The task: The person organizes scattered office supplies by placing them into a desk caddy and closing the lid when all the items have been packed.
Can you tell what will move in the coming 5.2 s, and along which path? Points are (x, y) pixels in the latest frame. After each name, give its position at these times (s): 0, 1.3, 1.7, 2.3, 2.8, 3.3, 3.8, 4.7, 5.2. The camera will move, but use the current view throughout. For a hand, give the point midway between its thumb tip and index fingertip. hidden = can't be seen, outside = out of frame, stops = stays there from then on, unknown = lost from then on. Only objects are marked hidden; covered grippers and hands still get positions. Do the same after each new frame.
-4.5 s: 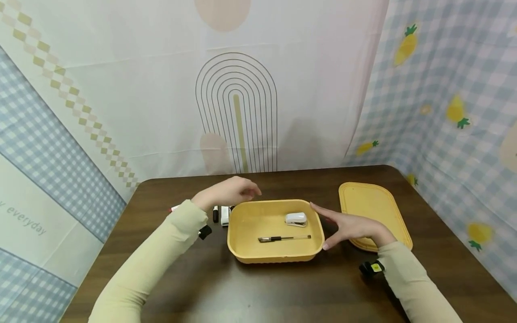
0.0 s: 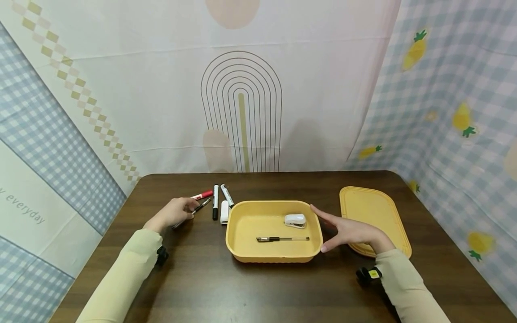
clear gel pen with black grip: (192, 213) (193, 211) (192, 211) (191, 208) (188, 201) (186, 201) (186, 199) (185, 191) (181, 184)
left hand: (199, 211) (198, 210) (198, 209) (194, 205) (191, 198) (189, 198) (191, 196) (190, 188) (186, 181)

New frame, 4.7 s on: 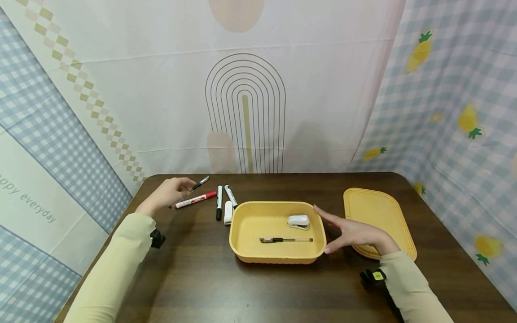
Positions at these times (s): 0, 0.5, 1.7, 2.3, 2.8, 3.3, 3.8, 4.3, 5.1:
clear gel pen with black grip: (190, 191) (186, 184) (205, 179) (221, 179) (237, 185) (259, 192) (272, 200) (280, 211) (279, 215)
left hand: (194, 188) (190, 181) (210, 175) (226, 177) (241, 182) (262, 191) (276, 199) (285, 209) (283, 212)

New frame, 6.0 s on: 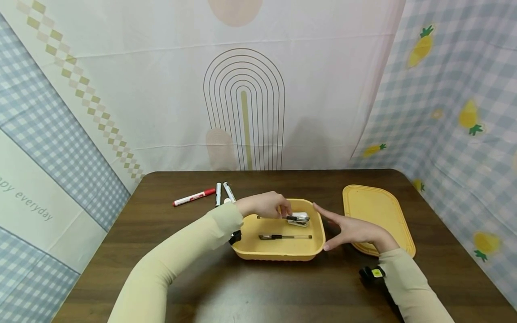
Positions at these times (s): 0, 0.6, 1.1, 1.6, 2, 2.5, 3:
clear gel pen with black grip: (283, 217) (281, 222) (280, 231) stops
left hand: (287, 216) (285, 220) (284, 217) (284, 204) (277, 183) (263, 159) (247, 156)

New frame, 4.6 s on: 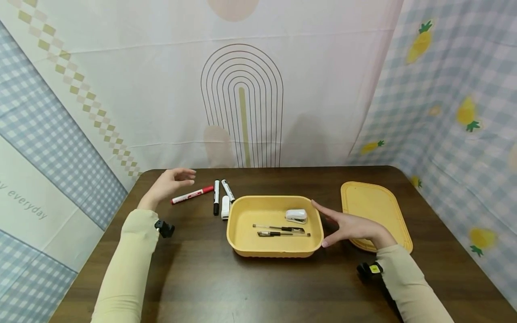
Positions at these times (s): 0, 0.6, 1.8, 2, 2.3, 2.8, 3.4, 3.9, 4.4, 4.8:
white marker with red cap: (192, 195) (193, 193) (194, 194) (194, 194) (193, 194) (192, 195) (188, 186) (182, 175) (177, 166) (173, 156)
left hand: (197, 177) (194, 190) (195, 194) (195, 194) (195, 195) (194, 194) (190, 187) (183, 176) (179, 167) (175, 158)

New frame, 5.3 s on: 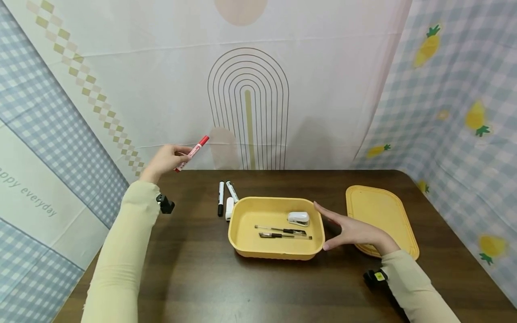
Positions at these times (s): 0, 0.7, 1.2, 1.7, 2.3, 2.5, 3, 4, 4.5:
white marker with red cap: (192, 153) (216, 148) (232, 147) (249, 149) (265, 157) (270, 165) (276, 183) (274, 220) (271, 233)
left hand: (195, 155) (218, 149) (234, 148) (250, 151) (264, 160) (267, 167) (274, 184) (271, 219) (268, 231)

